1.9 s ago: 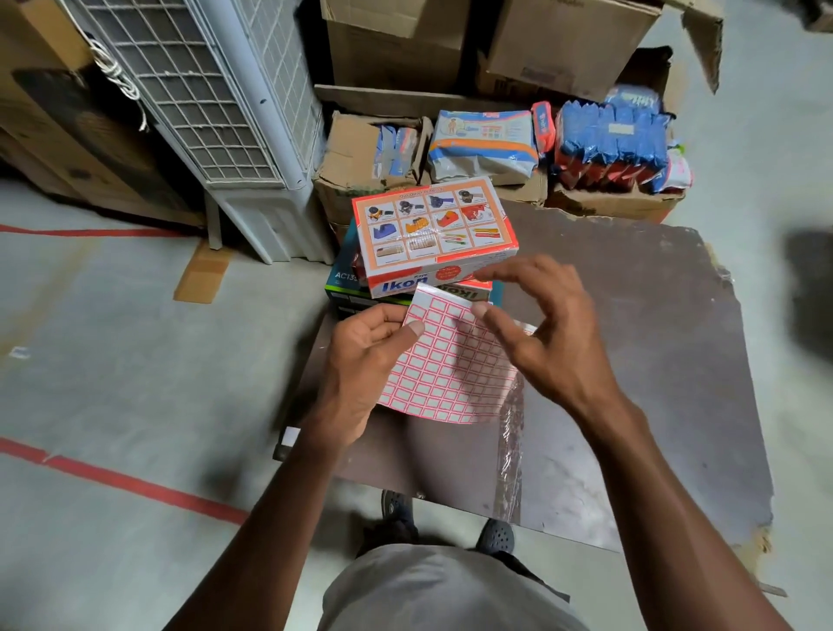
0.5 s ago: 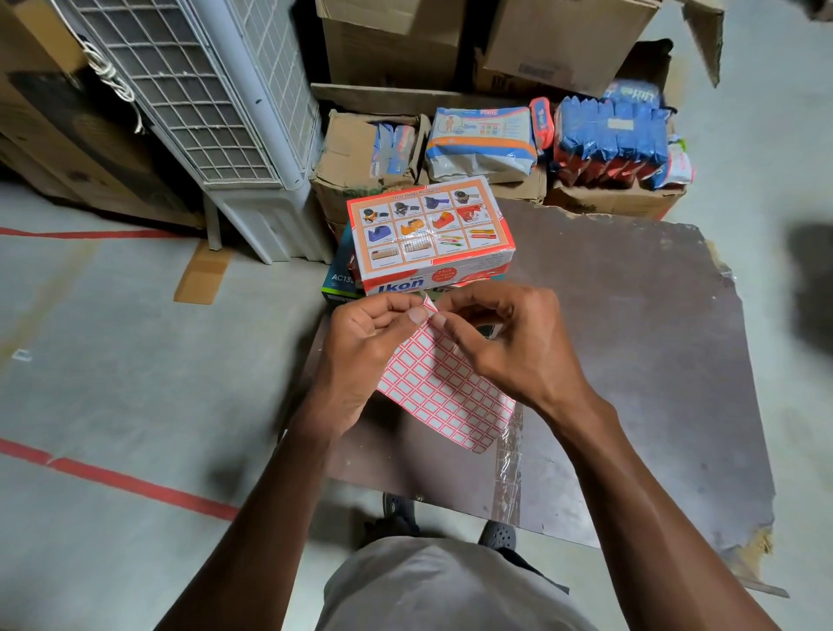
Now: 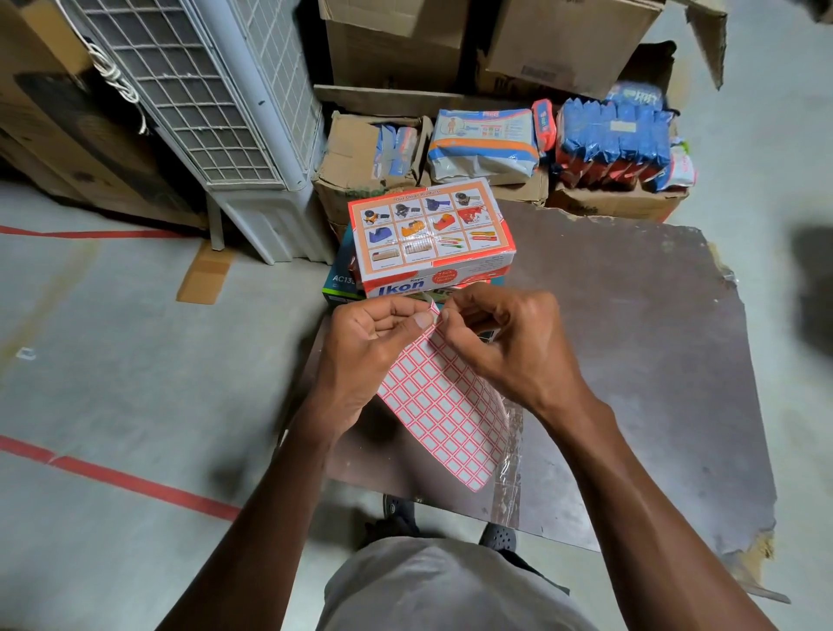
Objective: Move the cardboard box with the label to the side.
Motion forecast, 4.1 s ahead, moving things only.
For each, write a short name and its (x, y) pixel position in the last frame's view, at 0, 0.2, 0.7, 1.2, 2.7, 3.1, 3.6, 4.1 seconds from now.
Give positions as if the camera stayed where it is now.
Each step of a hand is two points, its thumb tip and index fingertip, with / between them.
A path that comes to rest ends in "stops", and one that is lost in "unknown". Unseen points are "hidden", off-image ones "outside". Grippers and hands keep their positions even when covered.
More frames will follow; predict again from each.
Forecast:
red and white label sheet: (444, 397) (443, 400) (430, 401) (431, 402) (428, 418) (428, 425) stops
small white label: hidden hidden hidden hidden (440, 338) (447, 344) (463, 340) (500, 301)
left hand: (424, 313)/(430, 307) (423, 315)/(427, 308) (417, 313)/(422, 309) (417, 318)/(420, 315) (396, 397)/(395, 390) (390, 351)/(380, 350) (378, 257)/(382, 277) (401, 259)/(360, 246)
right hand: (444, 309)/(443, 314) (447, 308)/(445, 315) (439, 318)/(435, 316) (438, 314)/(432, 322) (450, 334)/(446, 343) (456, 342)/(452, 349) (474, 337)/(469, 342) (513, 299)/(507, 307)

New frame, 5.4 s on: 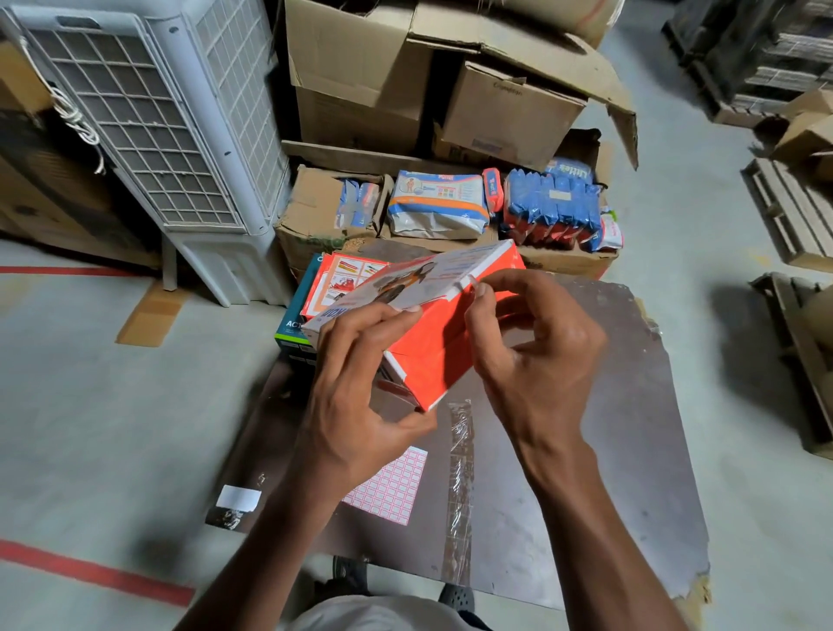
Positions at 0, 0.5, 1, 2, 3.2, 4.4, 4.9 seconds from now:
orange and white Ikon box: (416, 319) (403, 323) (401, 323) (425, 366) (395, 351) (547, 368) (599, 382)
small white label: (465, 282) (451, 288) (443, 289) hidden hidden hidden hidden
left hand: (424, 394)/(410, 309) (420, 396)/(409, 313) (416, 396)/(402, 308) (395, 414)/(393, 325) (354, 359)/(315, 299) (468, 371)/(448, 351) (556, 383)/(532, 357)
right hand: (491, 288)/(488, 289) (464, 296)/(464, 300) (462, 305)/(452, 296) (458, 313)/(442, 308) (453, 322)/(481, 251) (570, 397)/(580, 424) (655, 418)/(696, 417)

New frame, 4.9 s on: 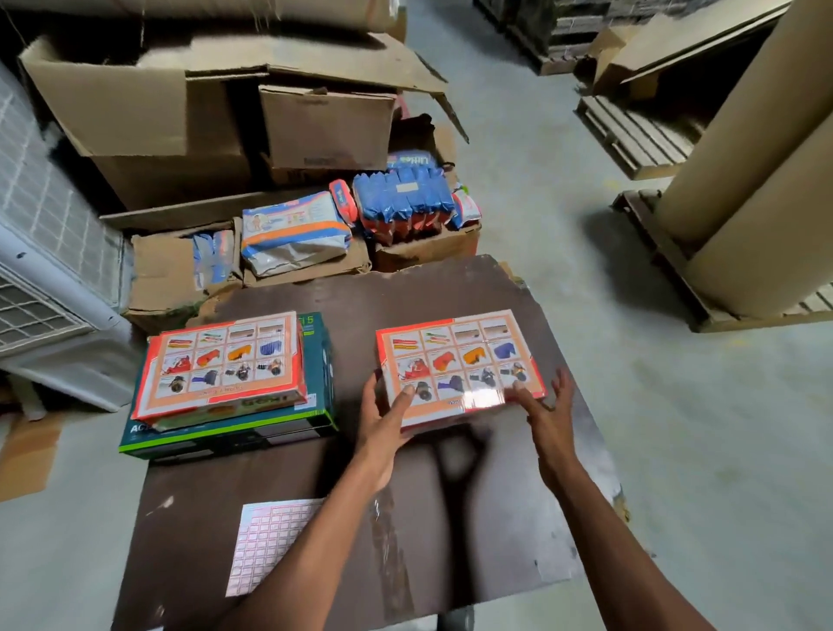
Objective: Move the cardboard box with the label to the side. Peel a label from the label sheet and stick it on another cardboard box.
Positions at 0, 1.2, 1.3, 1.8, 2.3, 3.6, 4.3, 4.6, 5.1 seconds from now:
red and white label sheet: (280, 545) (280, 545) (280, 545) (280, 545) (280, 545) (223, 536) (129, 558) (119, 559) (100, 564)
orange and white Ikon box: (459, 370) (501, 345) stops
left hand: (414, 390)/(389, 371) (462, 376)/(442, 355) (461, 371)/(439, 354) (382, 394)/(378, 381) (220, 489)/(223, 477) (201, 521)/(210, 517) (99, 517)/(105, 502) (88, 519)/(92, 505) (75, 517)/(86, 496)
right hand: (513, 387)/(551, 369) (549, 361)/(562, 342) (550, 355)/(567, 341) (434, 388)/(434, 368) (299, 469)/(295, 462) (222, 519)/(248, 474) (121, 494)/(126, 459) (106, 500)/(110, 488) (90, 504)/(90, 504)

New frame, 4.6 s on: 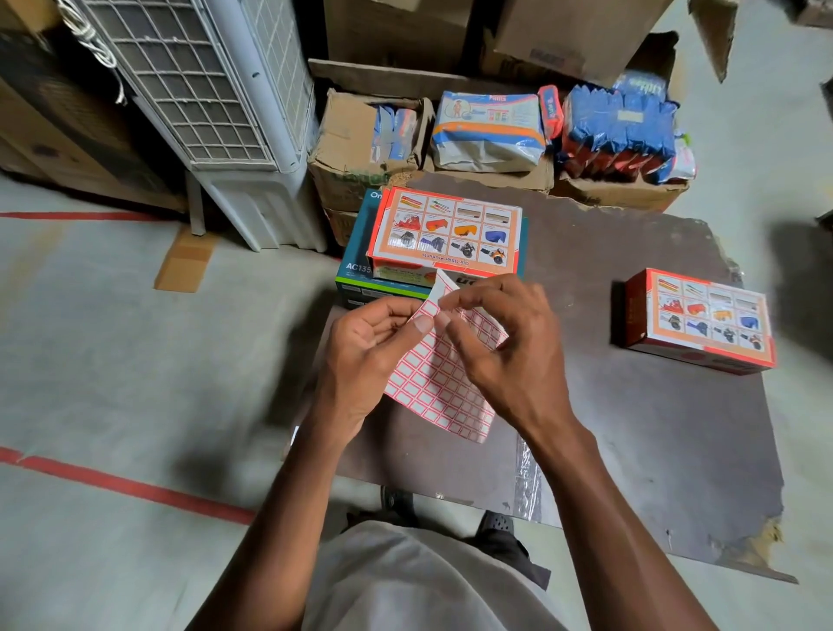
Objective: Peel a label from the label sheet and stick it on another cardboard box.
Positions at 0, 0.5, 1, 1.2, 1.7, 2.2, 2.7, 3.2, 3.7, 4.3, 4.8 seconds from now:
red and white label sheet: (445, 364) (436, 361) (433, 358) (427, 355) (429, 360) (438, 365) (442, 346) (449, 332) (437, 328) (433, 323) (434, 322)
left hand: (424, 320)/(429, 310) (420, 314)/(424, 301) (423, 312)/(424, 299) (425, 308)/(425, 300) (417, 291)/(424, 306) (417, 285)/(425, 304) (432, 305)/(436, 289) (433, 296)/(431, 272) (439, 292)/(443, 279) stops
right hand: (446, 311)/(447, 301) (439, 308)/(441, 308) (438, 304)/(439, 307) (441, 305)/(441, 308) (433, 313)/(437, 312) (435, 317)/(439, 314) (453, 298)/(456, 289) (454, 293)/(458, 272) (459, 287)/(453, 280) (463, 285)/(455, 281) (462, 278)/(455, 283)

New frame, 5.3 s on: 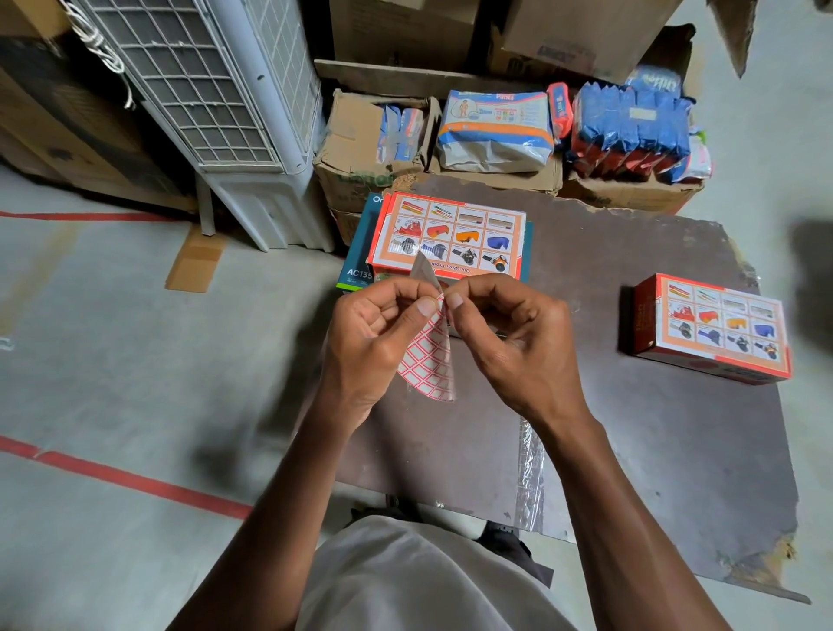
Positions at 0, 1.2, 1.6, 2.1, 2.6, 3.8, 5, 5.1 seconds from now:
red and white label sheet: (428, 341) (426, 369) (420, 373) (416, 374) (427, 383) (435, 429) (430, 421) (430, 421)
small white label: hidden hidden hidden hidden (440, 306) (460, 333) (493, 277) (492, 276)
left hand: (430, 301)/(436, 292) (427, 313)/(434, 311) (425, 319)/(432, 314) (421, 321)/(433, 316) (406, 317)/(419, 313) (392, 405)/(404, 402) (416, 253)/(380, 254) (414, 254)/(371, 252)
right hand: (457, 295)/(447, 296) (461, 299)/(445, 305) (447, 314)/(444, 310) (448, 312)/(441, 313) (461, 300)/(453, 305) (475, 327)/(467, 330) (493, 275)/(495, 284) (494, 274)/(499, 278)

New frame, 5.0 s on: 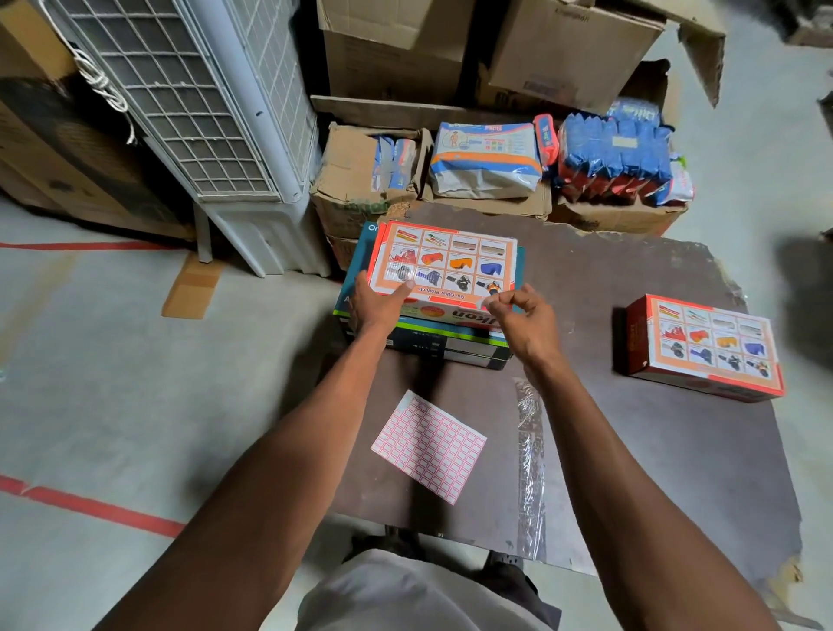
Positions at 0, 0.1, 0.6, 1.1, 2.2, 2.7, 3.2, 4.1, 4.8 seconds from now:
orange and white Ikon box: (442, 271) (442, 271) (448, 266) (444, 274) (461, 350) (463, 338) (455, 345) (450, 375) (448, 386)
small white label: (487, 303) (486, 302) (482, 318) (471, 352) (463, 246) (485, 248) (485, 249) (456, 261) (450, 273)
left hand: (411, 280)/(376, 280) (410, 281)/(367, 279) (403, 265)/(376, 261) (388, 259)/(372, 230) (413, 279)/(421, 233) (417, 269)/(422, 227) (424, 290)/(438, 267) (421, 300)/(432, 277) (416, 297)/(426, 276)
right hand: (487, 301)/(489, 309) (488, 300)/(493, 304) (485, 313)/(487, 322) (473, 345)/(478, 359) (487, 233)/(478, 231) (506, 244)/(499, 238) (506, 239)/(502, 235) (476, 268)/(475, 251) (474, 292)/(465, 261)

